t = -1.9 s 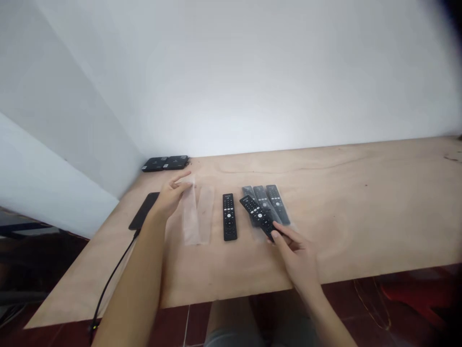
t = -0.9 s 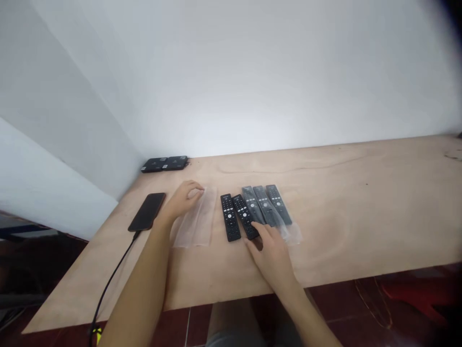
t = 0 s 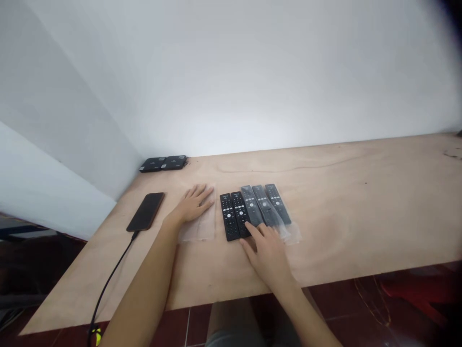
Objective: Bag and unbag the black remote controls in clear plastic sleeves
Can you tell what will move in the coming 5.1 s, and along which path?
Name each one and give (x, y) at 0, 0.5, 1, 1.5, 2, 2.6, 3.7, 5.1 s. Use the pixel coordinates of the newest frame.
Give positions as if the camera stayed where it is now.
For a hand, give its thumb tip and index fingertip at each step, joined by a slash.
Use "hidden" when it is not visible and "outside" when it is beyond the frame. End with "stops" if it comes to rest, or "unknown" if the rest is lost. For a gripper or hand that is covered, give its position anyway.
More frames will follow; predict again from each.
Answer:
black remote control: (252, 206) (252, 206) (255, 215) (255, 218) (262, 219) (245, 198) (239, 186) (259, 183)
clear plastic sleeve: (253, 209) (253, 209) (257, 220) (257, 223) (264, 223) (251, 204) (237, 195) (241, 193)
left hand: (213, 202)/(213, 188) (226, 205)/(229, 192) (237, 226)/(243, 207) (238, 228)/(245, 206) (241, 238)/(247, 207) (233, 199)/(235, 198) (222, 196)/(222, 196) (223, 196)/(220, 193)
right hand: (244, 239)/(246, 224) (260, 235)/(251, 225) (258, 235)/(257, 238) (256, 239)/(261, 223) (267, 231)/(268, 222) (262, 203)/(259, 197) (269, 195)/(266, 195) (275, 185)/(275, 187)

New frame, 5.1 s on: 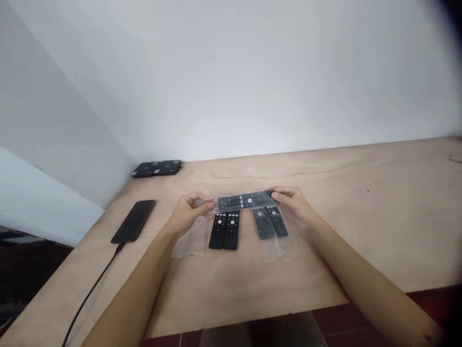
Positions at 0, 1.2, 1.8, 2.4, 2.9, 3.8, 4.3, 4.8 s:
black remote control: (248, 200) (257, 197) (255, 217) (251, 220) (249, 222) (245, 221) (244, 222) (245, 217)
black remote control: (263, 220) (263, 220) (263, 220) (263, 220) (263, 220) (263, 220) (263, 220) (259, 205)
clear plastic sleeve: (235, 202) (187, 213) (174, 226) (179, 226) (188, 218) stops
clear plastic sleeve: (265, 227) (265, 227) (265, 227) (265, 227) (265, 227) (265, 227) (265, 227) (258, 205)
left hand: (215, 206)/(213, 202) (178, 187)/(177, 183) (195, 189)/(198, 187) (202, 197)/(207, 189) (192, 236)/(202, 220) (182, 222)/(189, 213) (215, 249)/(228, 231) (249, 241)/(255, 219)
right hand: (271, 195)/(272, 196) (274, 212)/(263, 197) (258, 235)/(248, 217) (256, 241)/(247, 220) (252, 242)/(247, 223) (256, 233)/(250, 231) (258, 241)/(249, 227) (264, 239)/(256, 221)

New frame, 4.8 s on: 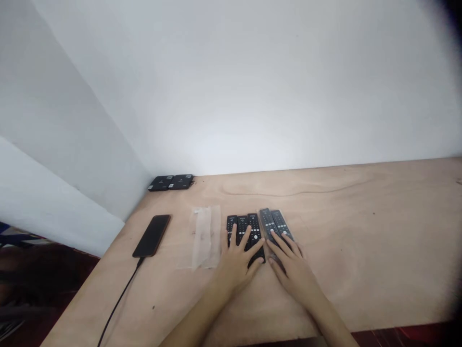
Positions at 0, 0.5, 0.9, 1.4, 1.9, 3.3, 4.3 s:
black remote control: (270, 228) (274, 232) (284, 265) (300, 291) (253, 284) (247, 274) (251, 273)
clear plastic sleeve: (271, 231) (275, 236) (286, 272) (304, 296) (259, 287) (258, 274) (258, 272)
left hand: (259, 260)/(265, 239) (262, 254)/(265, 232) (258, 286)/(260, 270) (246, 285)/(252, 271) (233, 268)/(233, 271) (225, 264)/(227, 264) (227, 268)/(231, 264)
right hand: (273, 259)/(265, 240) (276, 259)/(269, 247) (284, 281)/(277, 277) (302, 301)/(297, 294) (273, 289)/(269, 277) (297, 271)/(291, 284) (286, 271)/(283, 272)

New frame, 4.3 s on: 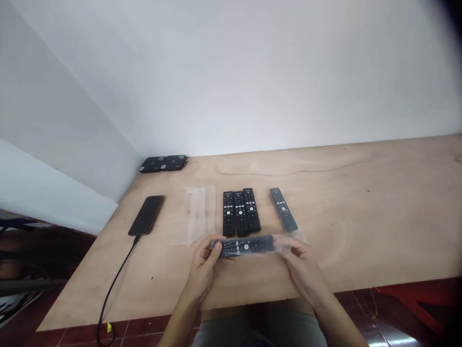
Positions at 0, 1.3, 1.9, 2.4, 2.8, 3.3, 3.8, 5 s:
black remote control: (244, 247) (304, 252) (293, 234) (275, 227) (271, 220) (269, 218) (269, 214) (269, 214)
black remote control: (284, 209) (284, 209) (284, 209) (284, 209) (284, 209) (284, 209) (284, 210) (256, 254)
clear plastic sleeve: (250, 246) (240, 255) (232, 275) (178, 224) (187, 217) (195, 213) stops
clear plastic sleeve: (287, 217) (287, 217) (287, 217) (287, 217) (287, 217) (287, 217) (288, 215) (266, 258)
left hand: (221, 243)/(225, 240) (207, 248)/(207, 248) (202, 266)/(197, 244) (185, 190)/(180, 180) (199, 189)/(194, 180) (207, 208)/(205, 197) (209, 217)/(213, 211) (235, 240)/(233, 237)
right hand: (277, 245)/(275, 246) (334, 249)/(334, 245) (308, 250)/(310, 247) (283, 239)/(282, 234) (279, 233)/(276, 230) (275, 235)/(270, 225) (289, 219)/(290, 211) (277, 263)/(272, 253)

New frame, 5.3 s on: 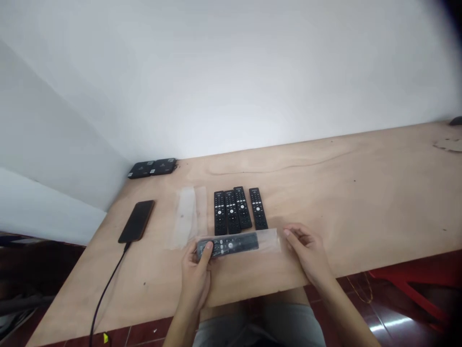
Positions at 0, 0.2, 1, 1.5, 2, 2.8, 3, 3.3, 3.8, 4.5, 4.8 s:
black remote control: (230, 245) (227, 245) (233, 251) (242, 256) (275, 254) (281, 208) (275, 208) stops
clear plastic sleeve: (238, 244) (236, 243) (238, 249) (242, 255) (243, 257) (225, 262) (228, 272) (199, 267) (188, 217) stops
left hand: (211, 242)/(209, 241) (208, 243)/(207, 241) (215, 249)/(215, 246) (224, 254)/(221, 251) (215, 253)/(212, 255) (212, 272)/(209, 260) (204, 274)/(202, 252) (178, 232)/(176, 217) (200, 188)/(194, 176) (200, 217)/(198, 202) (221, 226)/(223, 206)
right hand: (285, 231)/(283, 232) (281, 238)/(277, 237) (272, 246)/(267, 248) (266, 250)/(264, 246) (300, 244)/(298, 241) (291, 216)/(293, 213) (283, 218)/(285, 214) (287, 215)/(284, 217) (288, 215)/(285, 216) (283, 216)/(281, 210) (269, 231)/(270, 209)

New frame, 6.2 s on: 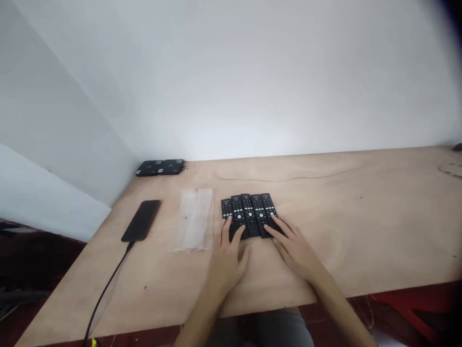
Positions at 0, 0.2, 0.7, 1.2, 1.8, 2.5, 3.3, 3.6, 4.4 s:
black remote control: (228, 220) (229, 220) (227, 217) (229, 216) (227, 220) (254, 260) (256, 253) (255, 253) (255, 258)
left hand: (244, 245)/(245, 227) (236, 241)/(239, 225) (231, 242)/(238, 223) (226, 237)/(232, 219) (231, 242)/(237, 237) (231, 276)/(233, 256) (229, 262)/(232, 255) (227, 263)/(229, 254) (228, 265)/(229, 258)
right hand: (277, 240)/(265, 227) (274, 240)/(265, 226) (275, 244)/(262, 229) (277, 243)/(268, 232) (286, 237)/(302, 256) (271, 273)/(264, 256) (281, 258)/(278, 247) stops

